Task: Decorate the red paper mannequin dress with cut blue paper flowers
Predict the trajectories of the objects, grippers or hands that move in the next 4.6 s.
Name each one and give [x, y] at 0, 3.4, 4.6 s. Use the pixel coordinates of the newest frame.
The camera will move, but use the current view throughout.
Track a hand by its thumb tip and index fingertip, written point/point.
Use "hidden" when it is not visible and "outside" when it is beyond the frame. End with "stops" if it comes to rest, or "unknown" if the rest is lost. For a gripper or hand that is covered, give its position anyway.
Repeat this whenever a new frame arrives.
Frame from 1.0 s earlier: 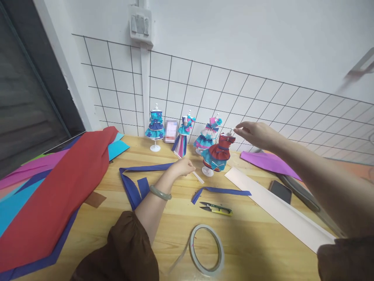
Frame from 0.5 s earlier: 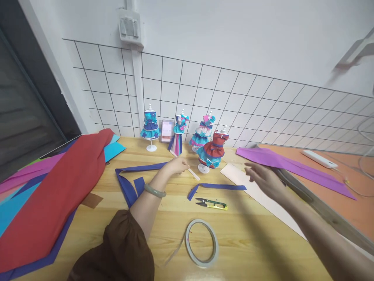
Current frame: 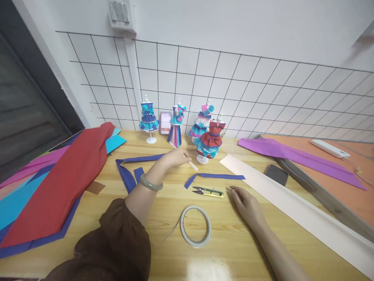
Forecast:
small blue paper piece: [139, 174] [139, 174] [188, 186]
left hand: [191, 161]/[188, 163] [143, 222]/[151, 208] [187, 180]/[184, 169]
right hand: [233, 193]/[230, 190] [237, 197]/[234, 195] [193, 179]/[188, 175]

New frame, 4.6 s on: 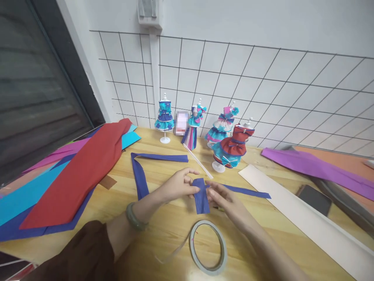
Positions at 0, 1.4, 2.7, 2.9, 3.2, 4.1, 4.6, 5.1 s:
left hand: [203, 191]/[200, 176] [203, 194]/[204, 193] [204, 195]/[205, 194] [202, 194]/[204, 195] [201, 195]/[204, 195] [204, 196]/[203, 188] [206, 202]/[201, 203] [208, 205]/[199, 208]
right hand: [210, 191]/[204, 184] [209, 194]/[205, 195] [207, 195]/[206, 196] [208, 196]/[206, 197] [208, 197]/[205, 197] [204, 197]/[204, 188] stops

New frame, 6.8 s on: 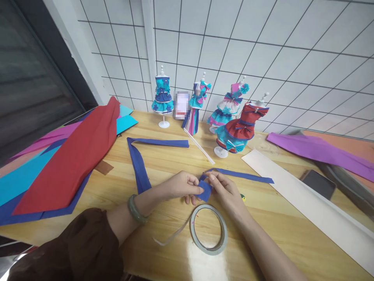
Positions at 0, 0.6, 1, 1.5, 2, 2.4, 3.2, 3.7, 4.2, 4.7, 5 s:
small blue paper piece: [205, 191] [202, 186] [202, 186] [201, 181] [196, 171] [195, 170] [202, 181] [203, 180] [201, 181] [201, 182] [199, 173]
yellow and black thread snips: [242, 197] [242, 197] [242, 197] [242, 197] [242, 197] [215, 186] [223, 183] [224, 181] [222, 181] [222, 181] [215, 186]
left hand: [207, 191]/[200, 197] [206, 187]/[200, 192] [205, 190]/[201, 195] [209, 186]/[204, 191] [201, 173]/[201, 176] [202, 172]/[200, 175] [208, 183]/[203, 187] [210, 182]/[208, 186] [208, 184]/[203, 188] [207, 185]/[202, 188] [204, 176]/[204, 177]
right hand: [209, 177]/[205, 178] [205, 179]/[206, 189] [205, 179]/[203, 185] [208, 176]/[206, 179] [218, 177]/[216, 179] [228, 195]/[220, 196] [209, 179]/[208, 183] [210, 177]/[212, 186] [208, 179]/[210, 187] [210, 178]/[211, 185] [215, 175]/[210, 186]

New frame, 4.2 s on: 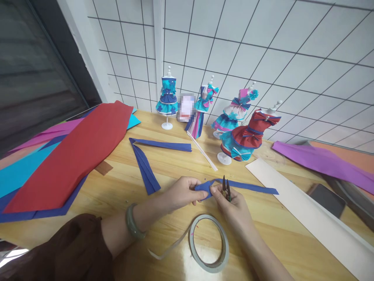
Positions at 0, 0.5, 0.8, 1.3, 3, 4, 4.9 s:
small blue paper piece: [203, 190] [204, 190] [202, 181] [201, 179] [203, 181] [202, 185] [202, 187]
yellow and black thread snips: [226, 192] [227, 191] [219, 196] [213, 199] [218, 191] [220, 188] [222, 188]
left hand: [211, 193]/[205, 197] [210, 195]/[205, 198] [208, 185]/[207, 186] [206, 183]/[207, 184] [208, 187]/[211, 182] [208, 190]/[207, 191] [208, 192]/[207, 193]
right hand: [211, 187]/[213, 196] [213, 187]/[213, 194] [219, 184]/[212, 196] [211, 187]/[210, 202] [207, 189]/[207, 192] [211, 189]/[209, 192] [213, 187]/[209, 190]

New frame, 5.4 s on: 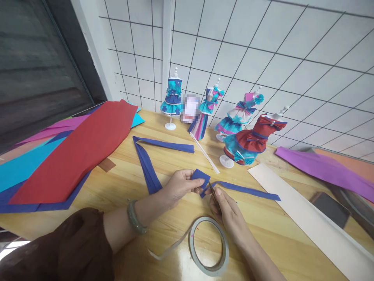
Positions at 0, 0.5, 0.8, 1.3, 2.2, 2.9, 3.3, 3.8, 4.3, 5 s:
small blue paper piece: [200, 178] [203, 182] [202, 183] [203, 184] [204, 183] [204, 183] [204, 184] [204, 183] [204, 184] [204, 189]
left hand: [207, 181]/[206, 181] [208, 186]/[209, 188] [209, 188]/[208, 189] [208, 189]/[209, 190] [208, 187]/[210, 188] [208, 187]/[210, 188] [208, 187]/[210, 188] [210, 186]/[207, 183] [208, 186]/[206, 179] [213, 191]/[208, 183]
right hand: [216, 190]/[207, 197] [216, 190]/[211, 207] [215, 190]/[211, 207] [214, 191]/[212, 206] [214, 190]/[212, 205] [215, 191]/[212, 205] [215, 190]/[213, 205] [213, 191]/[209, 204] [214, 190]/[212, 205] [216, 189]/[216, 208]

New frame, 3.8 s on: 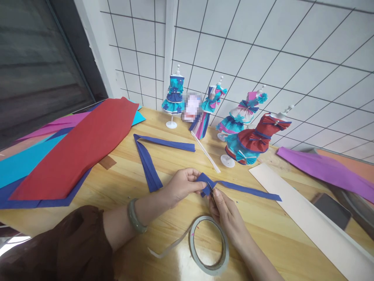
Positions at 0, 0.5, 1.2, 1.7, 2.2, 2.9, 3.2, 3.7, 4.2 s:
left hand: [211, 186]/[208, 182] [210, 185]/[207, 178] [214, 191]/[209, 182] [212, 188]/[207, 184] [207, 192]/[208, 167] [208, 191]/[205, 166] [208, 192]/[206, 168] [208, 193]/[206, 169] [207, 188]/[206, 169]
right hand: [214, 190]/[209, 203] [215, 190]/[212, 204] [217, 189]/[217, 208] [215, 190]/[215, 208] [214, 191]/[211, 207] [213, 191]/[207, 204] [213, 191]/[207, 205] [212, 190]/[212, 208] [213, 190]/[211, 207]

